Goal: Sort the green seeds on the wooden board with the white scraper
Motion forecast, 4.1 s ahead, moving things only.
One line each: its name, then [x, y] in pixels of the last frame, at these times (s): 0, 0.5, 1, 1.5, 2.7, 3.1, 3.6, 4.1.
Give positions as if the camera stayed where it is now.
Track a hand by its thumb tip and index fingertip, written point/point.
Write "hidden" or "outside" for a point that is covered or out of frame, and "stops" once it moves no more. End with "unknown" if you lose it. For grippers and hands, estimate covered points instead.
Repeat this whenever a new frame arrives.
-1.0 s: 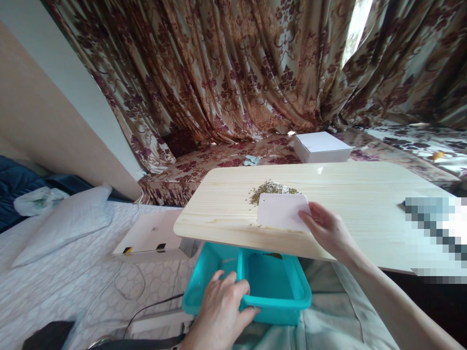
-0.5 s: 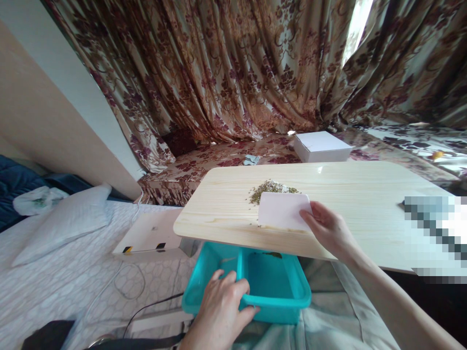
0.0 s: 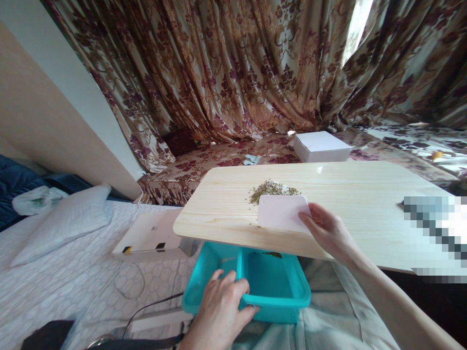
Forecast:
white plastic scraper: [282, 213] [280, 216] [282, 217] [282, 208] [255, 214] [297, 201] [294, 206] [291, 209]
teal divided plastic tub: [248, 282] [248, 281] [248, 281] [263, 283] [231, 280] [251, 284] [284, 289] [286, 287]
left hand: [253, 306]/[246, 303] [254, 305]/[248, 301] [253, 304]/[247, 299] [270, 308]/[262, 300] [234, 299]/[229, 296] [258, 305]/[250, 298] [296, 315]/[283, 299] [300, 315]/[285, 297]
right hand: [298, 213]/[298, 215] [296, 216]/[300, 220] [299, 217]/[299, 219] [296, 210]/[297, 212] [268, 212]/[274, 219] [308, 205]/[311, 207] [308, 208]/[319, 217] [307, 212]/[314, 220]

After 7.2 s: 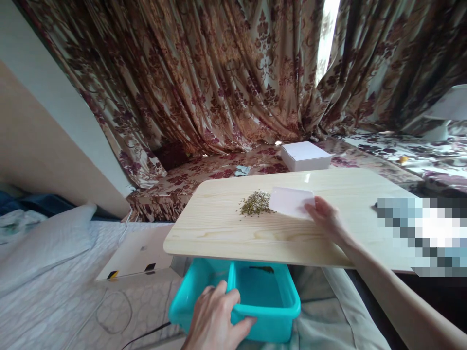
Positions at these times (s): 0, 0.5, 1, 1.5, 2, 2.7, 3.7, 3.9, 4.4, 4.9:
white plastic scraper: [292, 202] [286, 207] [289, 214] [292, 211] [291, 219] [277, 232] [287, 210] [285, 214] stops
teal divided plastic tub: [238, 297] [246, 296] [246, 296] [246, 296] [245, 296] [238, 298] [251, 299] stops
left hand: [244, 313]/[238, 313] [252, 315]/[246, 315] [255, 315]/[247, 314] [252, 314]/[246, 314] [252, 315]/[246, 313] [245, 314]/[239, 315] [260, 315]/[251, 314] stops
right hand: [305, 205]/[305, 206] [300, 210]/[303, 214] [304, 215]/[304, 217] [307, 215]/[306, 216] [306, 220]/[307, 222] [292, 229]/[294, 232] [300, 213]/[300, 214] [299, 214]/[298, 214] [301, 217]/[301, 218] [300, 218]/[301, 220]

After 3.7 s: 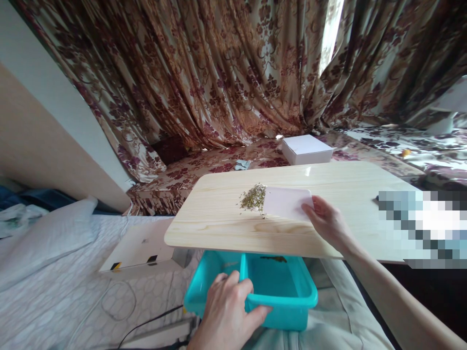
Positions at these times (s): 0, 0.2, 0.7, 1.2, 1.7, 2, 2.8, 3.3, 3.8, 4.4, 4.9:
white plastic scraper: [287, 203] [286, 207] [287, 210] [286, 210] [281, 208] [282, 211] [277, 215] [254, 219] [297, 205] stops
teal divided plastic tub: [251, 289] [251, 290] [251, 289] [251, 289] [250, 289] [250, 289] [236, 289] [227, 288] [255, 290] [267, 292] [267, 293]
left hand: [260, 304]/[252, 303] [260, 304]/[251, 303] [259, 305]/[251, 305] [259, 303]/[250, 304] [259, 304]/[250, 303] [258, 304]/[250, 303] [244, 302]/[237, 303] [235, 299]/[229, 300] [266, 304]/[253, 306] [283, 308]/[269, 303] [284, 309]/[269, 303]
right hand: [301, 206]/[301, 207] [300, 207]/[299, 207] [302, 210]/[302, 212] [301, 211]/[302, 213] [296, 209]/[296, 211] [296, 211]/[300, 215] [291, 216]/[292, 217] [267, 220]/[268, 223] [310, 207]/[310, 206] stops

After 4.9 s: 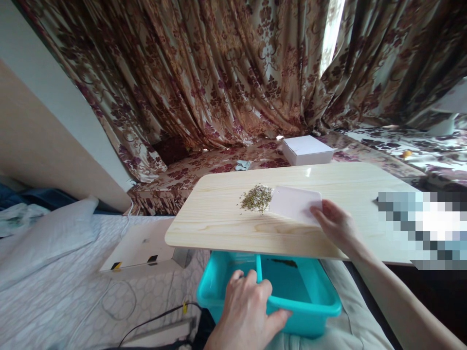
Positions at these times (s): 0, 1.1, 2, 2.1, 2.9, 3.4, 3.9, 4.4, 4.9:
white plastic scraper: [296, 205] [296, 203] [289, 207] [292, 206] [286, 207] [291, 209] [294, 208] [293, 213] [295, 213]
right hand: [311, 208]/[311, 210] [311, 205]/[311, 206] [304, 206]/[303, 206] [307, 206]/[306, 206] [300, 206]/[300, 207] [306, 207]/[304, 206] [309, 208]/[307, 208] [308, 211]/[307, 210] [309, 213]/[309, 212]

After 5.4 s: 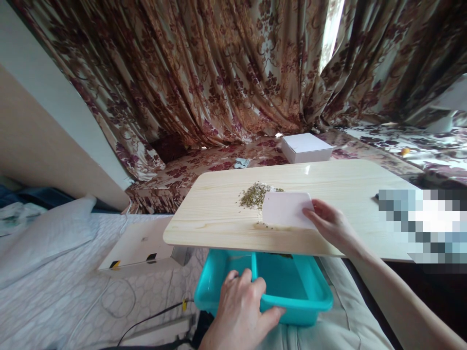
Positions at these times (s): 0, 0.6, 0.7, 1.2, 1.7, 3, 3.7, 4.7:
white plastic scraper: [287, 210] [293, 212] [295, 214] [293, 223] [289, 217] [279, 224] [283, 214] [283, 204]
teal divided plastic tub: [263, 288] [262, 286] [262, 285] [256, 287] [250, 285] [249, 284] [294, 295] [287, 293]
left hand: [277, 305]/[265, 303] [277, 305]/[265, 301] [277, 306]/[264, 300] [263, 306]/[256, 302] [259, 304]/[251, 300] [261, 305]/[253, 300] [314, 325]/[294, 301] [305, 326]/[286, 306]
right hand: [303, 208]/[302, 209] [308, 212]/[309, 214] [311, 214]/[311, 216] [309, 221]/[310, 223] [304, 215]/[305, 217] [296, 219]/[297, 221] [298, 215]/[303, 221] [298, 206]/[302, 212]

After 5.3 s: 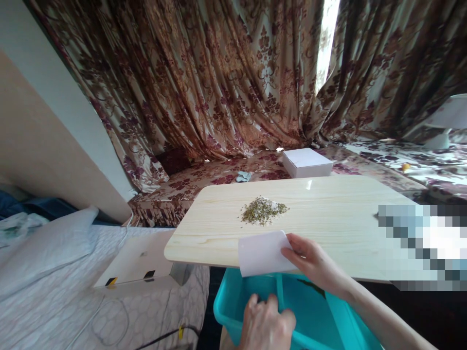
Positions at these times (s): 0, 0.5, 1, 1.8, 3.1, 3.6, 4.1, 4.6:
white plastic scraper: [265, 253] [299, 214] [299, 209] [291, 215] [291, 216] stops
teal divided plastic tub: [290, 314] [272, 311] [256, 308] [261, 311] stops
right hand: [283, 244]/[286, 250] [314, 217]/[313, 219] [310, 214]/[312, 211] [306, 218]/[303, 215] [306, 219]/[304, 214] [308, 219]/[304, 214] [313, 219]/[310, 213] [310, 220]/[307, 213]

